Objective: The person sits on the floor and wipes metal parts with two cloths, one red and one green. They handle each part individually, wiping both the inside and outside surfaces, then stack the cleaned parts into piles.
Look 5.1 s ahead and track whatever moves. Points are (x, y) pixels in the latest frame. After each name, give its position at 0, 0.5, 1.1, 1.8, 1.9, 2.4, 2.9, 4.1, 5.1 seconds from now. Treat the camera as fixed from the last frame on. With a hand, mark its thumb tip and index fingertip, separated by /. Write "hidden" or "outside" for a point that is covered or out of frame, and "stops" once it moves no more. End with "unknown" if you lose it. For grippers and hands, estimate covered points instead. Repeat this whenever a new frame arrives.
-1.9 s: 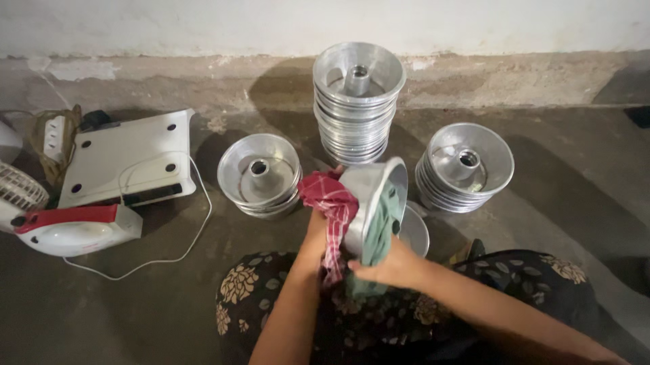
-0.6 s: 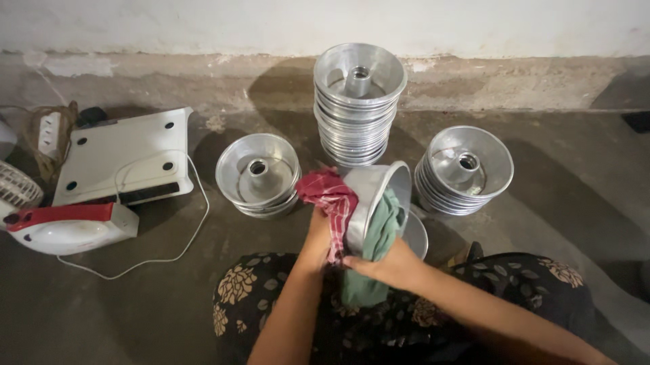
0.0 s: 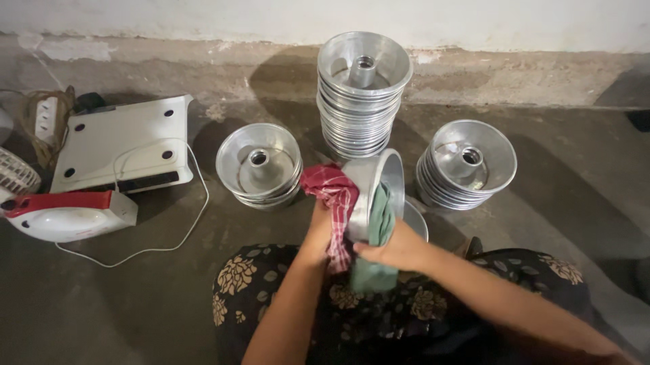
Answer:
red checked cloth: (333, 198) (327, 193) (322, 196) (324, 195) (333, 196) (312, 228) (238, 214) (296, 221) (344, 193)
green cloth: (377, 235) (371, 236) (368, 232) (372, 241) (380, 236) (452, 138) (339, 149) (484, 166) (544, 214)
aluminium tube cake pan: (373, 198) (370, 195) (372, 197) (369, 193) (374, 201) (345, 172) (269, 138) (254, 156) (254, 156)
left hand: (343, 197)/(342, 188) (338, 196)/(340, 182) (330, 199)/(334, 188) (339, 189)/(336, 178) (344, 192)/(342, 181) (303, 173)/(314, 166) (214, 201)/(228, 183) (274, 181)/(284, 174) (345, 156)/(353, 164)
right hand: (353, 247)/(352, 217) (352, 245)/(351, 221) (344, 263)/(342, 230) (368, 260)/(368, 249) (389, 238)/(383, 229) (412, 169)/(417, 159) (323, 134)/(328, 123) (518, 133)/(507, 126) (531, 162)/(537, 176)

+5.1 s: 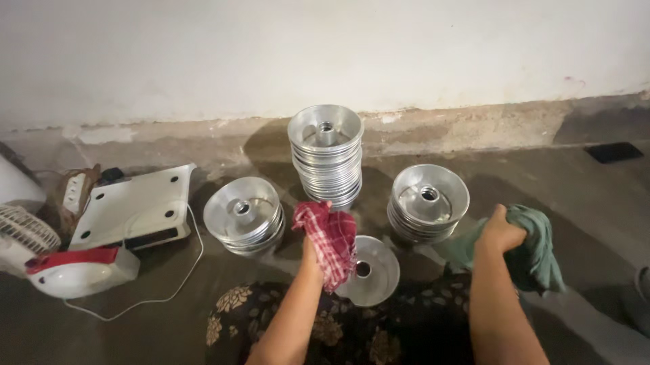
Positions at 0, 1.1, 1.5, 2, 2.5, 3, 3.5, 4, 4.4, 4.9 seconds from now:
red checked cloth: (327, 238) (375, 213) (379, 212) (298, 202) (286, 249) (288, 248) (288, 248) (292, 238) (294, 247) (319, 243)
green cloth: (523, 246) (467, 236) (466, 239) (456, 217) (418, 233) (415, 237) (416, 236) (417, 243) (408, 219) (362, 216)
aluminium tube cake pan: (430, 195) (424, 196) (430, 190) (395, 187) (353, 217) (349, 222) (349, 221) (367, 200) (323, 215) (332, 234)
left hand: (325, 204)/(334, 211) (376, 203)/(369, 203) (383, 198)/(378, 199) (292, 185)/(292, 178) (275, 223)/(281, 221) (277, 224)/(281, 221) (277, 224)/(283, 222) (277, 209)/(283, 202) (311, 204)/(316, 200) (333, 234)/(338, 228)
right hand: (499, 198)/(510, 210) (453, 210)/(473, 221) (462, 208)/(470, 213) (429, 217)/(440, 207) (386, 246)/(392, 235) (386, 249)/(391, 236) (386, 250)/(392, 237) (410, 222)/(417, 206) (395, 202)/(397, 200) (358, 259)/(357, 246)

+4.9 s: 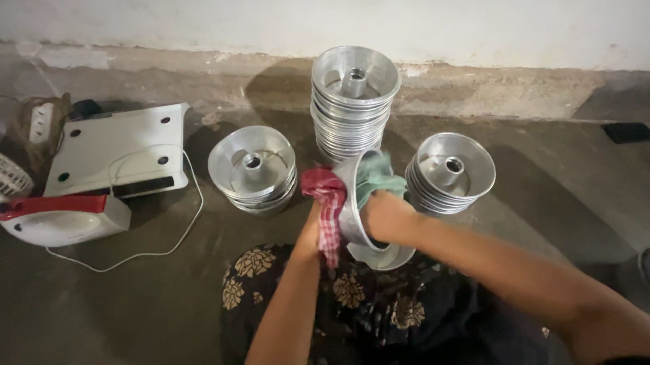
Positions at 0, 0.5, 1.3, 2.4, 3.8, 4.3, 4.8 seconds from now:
red checked cloth: (325, 203) (324, 204) (321, 205) (320, 203) (324, 211) (318, 213) (342, 209)
green cloth: (376, 179) (373, 232) (375, 237) (371, 237) (375, 181) (371, 186) hidden
aluminium tube cake pan: (355, 200) (351, 208) (349, 208) (350, 204) (353, 207) (349, 202) (369, 205)
left hand: (340, 195)/(345, 188) (338, 194)/(340, 188) (332, 195)/(331, 183) (331, 193)/(331, 180) (326, 196)/(334, 192) (336, 200)/(337, 194) (354, 215)/(354, 204)
right hand: (368, 223)/(368, 210) (344, 211)/(339, 192) (345, 196)/(339, 186) (341, 198)/(337, 186) (364, 233)/(362, 226) (368, 234)/(364, 225) (363, 207)/(359, 196)

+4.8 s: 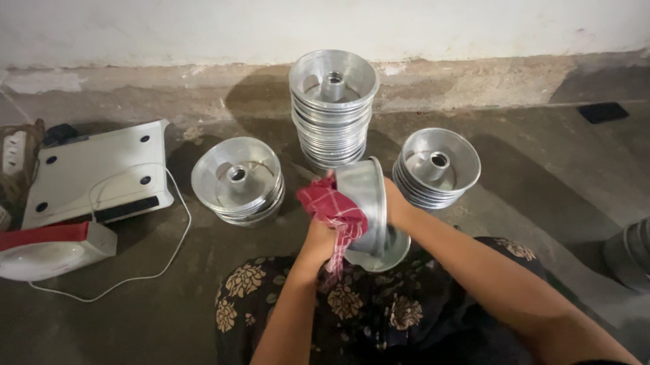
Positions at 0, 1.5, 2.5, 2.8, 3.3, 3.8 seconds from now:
red checked cloth: (334, 213) (321, 219) (322, 213) (336, 213) (327, 221) (333, 214)
green cloth: hidden (377, 188) (380, 187) (398, 189) (377, 182) (384, 175)
left hand: (346, 218)/(346, 206) (348, 207)/(350, 199) (336, 208)/(335, 201) (339, 205)/(348, 199) (334, 216)/(335, 207) (350, 227)/(342, 203)
right hand: (354, 208)/(350, 198) (359, 210)/(350, 204) (374, 246)/(372, 236) (366, 213)/(366, 204) (367, 241)/(364, 231) (371, 224)/(366, 213)

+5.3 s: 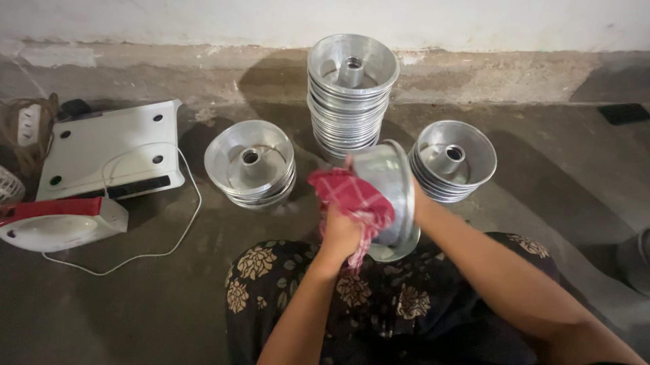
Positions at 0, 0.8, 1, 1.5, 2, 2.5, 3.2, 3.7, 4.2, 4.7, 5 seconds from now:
red checked cloth: (353, 203) (361, 208) (341, 204) (339, 208) (307, 207) (315, 203) (315, 205) (315, 207) (321, 203) (327, 199) (305, 209)
green cloth: hidden (419, 256) (416, 223) (407, 209) (373, 205) (380, 212) (377, 209) (379, 215) (381, 220) (385, 177) (371, 164)
aluminium tube cake pan: (383, 193) (396, 208) (375, 194) (378, 183) (357, 195) (367, 200) (368, 198) (372, 208) (368, 195) (360, 189) (346, 175)
left hand: (367, 215)/(365, 197) (373, 227)/(363, 192) (362, 219)/(354, 189) (355, 208)/(352, 187) (336, 188)/(335, 176) (344, 188)/(344, 175) (344, 187)/(347, 177) (341, 183)/(344, 176) (344, 183)/(349, 178) (343, 182)/(336, 168) (323, 185)/(323, 174)
right hand: (361, 192)/(358, 182) (377, 181)/(370, 183) (390, 166)/(378, 180) (378, 175)/(370, 184) (361, 257)/(351, 239) (341, 272)/(335, 234) (344, 258)/(340, 228) (342, 276)/(336, 240) (356, 262)/(352, 210) (387, 209)/(387, 196) (397, 171)/(394, 158)

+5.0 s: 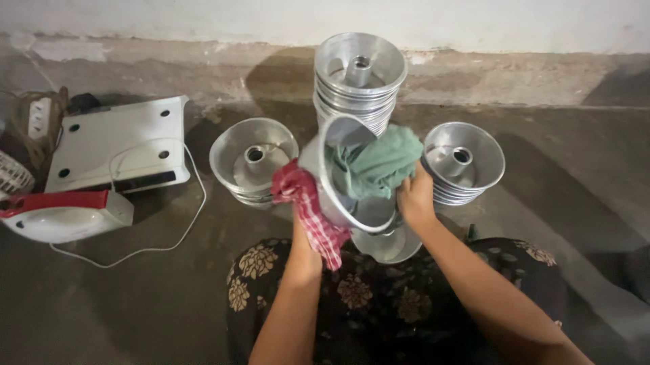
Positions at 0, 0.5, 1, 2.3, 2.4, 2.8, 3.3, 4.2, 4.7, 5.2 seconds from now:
red checked cloth: (308, 208) (255, 227) (226, 223) (388, 166) (392, 165) (396, 167) (329, 143) (293, 207) stops
green cloth: (376, 164) (357, 189) (304, 172) (491, 194) (482, 197) (474, 206) (487, 173) (427, 191) stops
aluminium tube cake pan: (350, 174) (274, 161) (246, 140) (252, 152) stops
aluminium tube cake pan: (463, 156) (463, 156) (463, 156) (441, 161) (441, 163) (442, 161) (425, 149) (368, 184) (365, 191) (368, 190)
left hand: (327, 184)/(327, 173) (228, 183)/(236, 167) (199, 220)/(202, 200) (391, 154)/(385, 153) (394, 154)/(387, 148) (398, 147)/(396, 141) (331, 122)/(333, 117) (278, 175)/(288, 170) stops
right hand: (402, 172)/(399, 159) (327, 154)/(331, 146) (289, 135)/(294, 133) (463, 176)/(483, 178) (463, 176)/(481, 174) (469, 178)/(485, 179) (463, 171)/(474, 163) (399, 204)/(402, 193) (395, 210)/(400, 195) (398, 209)/(403, 196)

